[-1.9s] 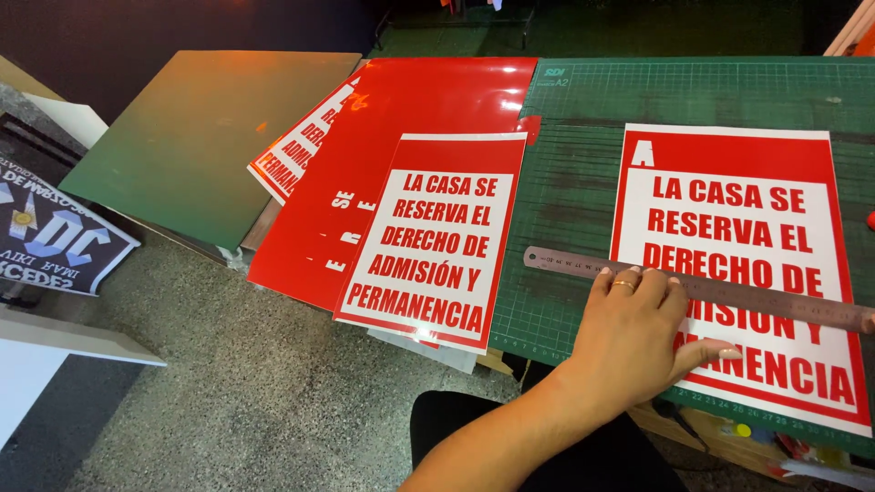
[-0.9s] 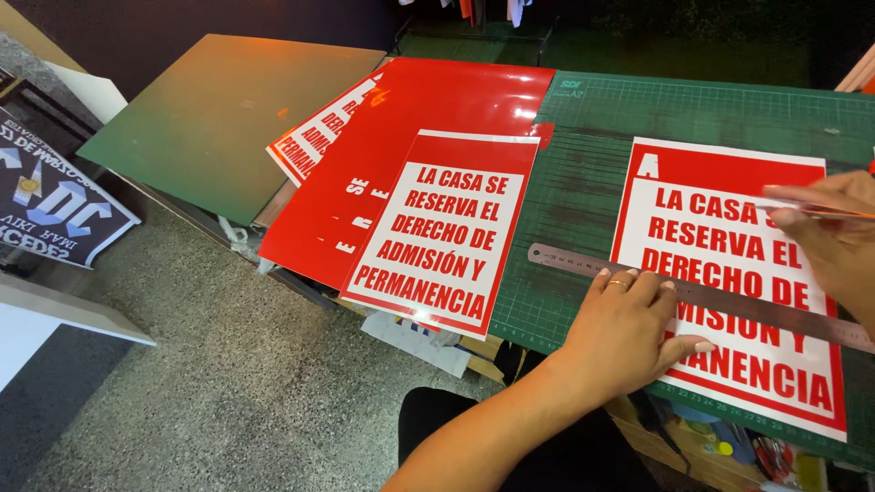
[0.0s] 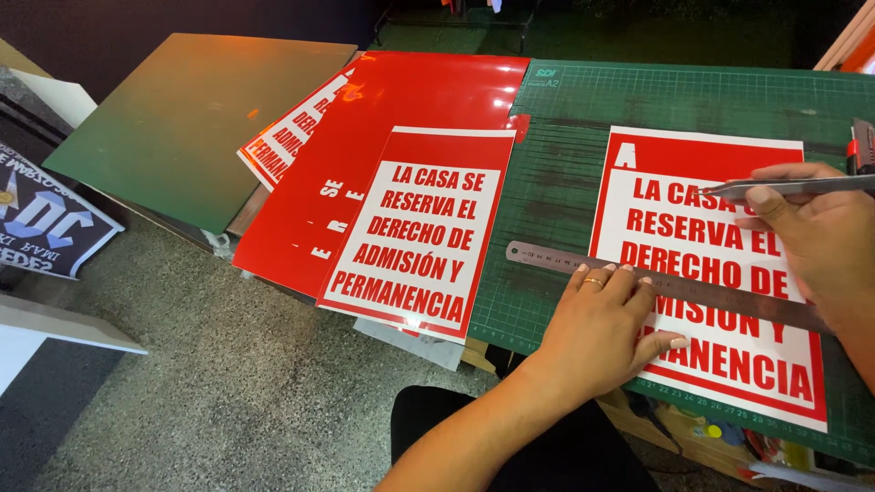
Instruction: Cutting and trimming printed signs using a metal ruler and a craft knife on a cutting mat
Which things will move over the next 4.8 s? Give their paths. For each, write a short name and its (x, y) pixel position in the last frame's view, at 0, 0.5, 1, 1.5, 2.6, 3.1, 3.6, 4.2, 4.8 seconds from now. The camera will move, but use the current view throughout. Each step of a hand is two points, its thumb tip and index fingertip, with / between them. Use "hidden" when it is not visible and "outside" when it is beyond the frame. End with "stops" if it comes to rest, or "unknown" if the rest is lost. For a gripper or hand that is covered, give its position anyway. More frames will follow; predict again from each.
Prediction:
metal tweezers: (790, 187) (794, 186) (761, 208) (721, 204) (736, 221) (754, 215) (777, 207) (787, 198) (703, 206)
red and white sign with full ATENCIÓN heading: (293, 134) (293, 134) (293, 134) (311, 128) (219, 164) (414, 220) stops
left hand: (684, 344)/(647, 289) (686, 346)/(646, 295) (416, 192)/(421, 166) (281, 150)/(270, 141) (238, 244)/(198, 218) (350, 301)/(267, 291) (505, 362)/(498, 325) (716, 379)/(657, 284) (714, 377)/(656, 281)
right hand: (751, 187)/(761, 173) (774, 183)/(795, 167) (758, 205)/(782, 190) (277, 168)/(294, 140) (616, 222)/(629, 192) unknown

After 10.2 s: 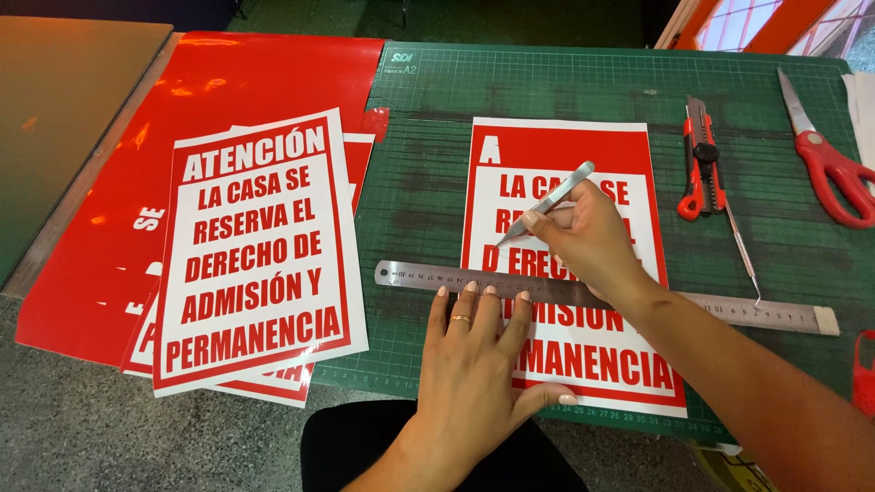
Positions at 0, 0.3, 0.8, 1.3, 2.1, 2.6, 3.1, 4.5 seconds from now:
metal tweezers: (547, 204) (548, 203) (570, 194) (560, 200) (562, 200) (559, 202) (566, 197) (575, 204)
right hand: (525, 214)/(538, 204) (527, 211)/(545, 207) (550, 207)/(561, 195) (543, 215)/(550, 201) (542, 210)/(556, 206) (542, 214)/(551, 207) (547, 211)/(559, 203) (552, 215)/(571, 199)

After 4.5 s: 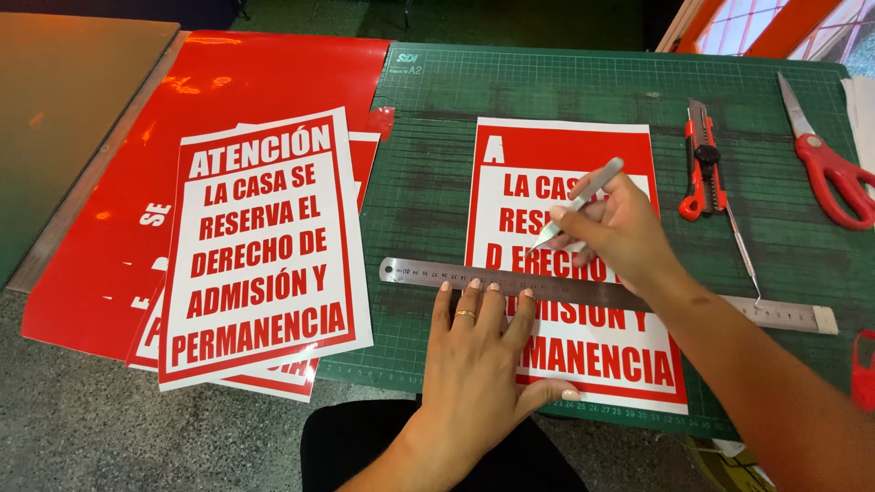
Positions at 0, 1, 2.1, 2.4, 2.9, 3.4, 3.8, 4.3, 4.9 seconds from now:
metal tweezers: (578, 202) (514, 201) (482, 206) (495, 197) (519, 190) (528, 191) (528, 189) (518, 189) (516, 189)
right hand: (556, 213)/(575, 197) (514, 220)/(484, 185) (484, 220)/(455, 210) (490, 212)/(465, 198) (510, 206)/(499, 190) (518, 201)/(511, 191) (517, 199)/(513, 176) (510, 199)/(505, 173) (507, 201)/(504, 174)

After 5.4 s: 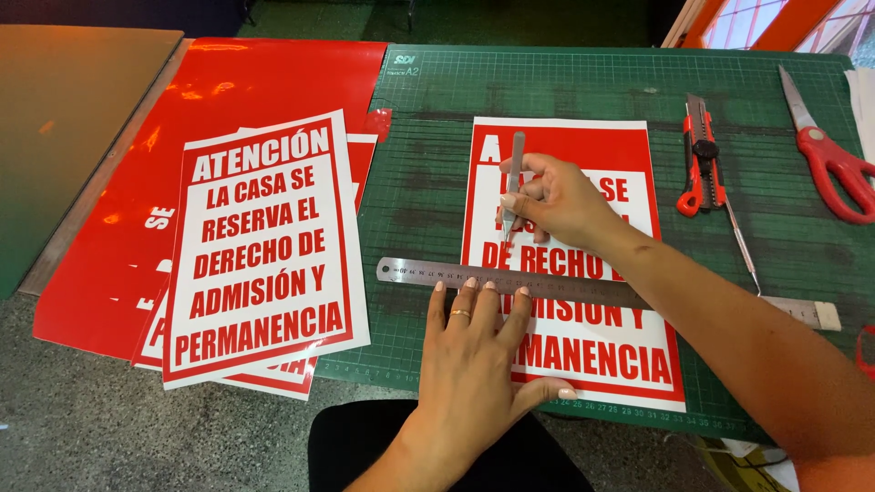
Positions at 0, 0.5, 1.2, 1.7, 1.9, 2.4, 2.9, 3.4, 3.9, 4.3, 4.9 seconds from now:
metal tweezers: (513, 186) (512, 186) (516, 184) (563, 185) stops
right hand: (503, 199)/(500, 172) (502, 200)/(499, 169) (505, 195)/(503, 166) (549, 196)/(555, 173) (551, 198)/(557, 175) (548, 199)/(553, 172) (546, 207)/(549, 178) (542, 200)/(554, 185) stops

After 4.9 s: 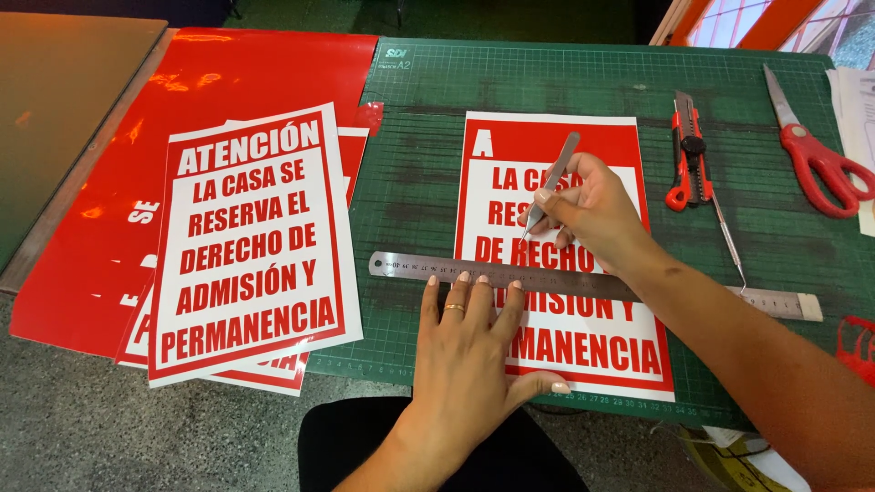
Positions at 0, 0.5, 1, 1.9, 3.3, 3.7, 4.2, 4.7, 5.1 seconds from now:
right hand: (537, 192)/(550, 178) (538, 193)/(553, 180) (537, 192)/(551, 179) (539, 193)/(554, 183) (549, 195)/(567, 187) stops

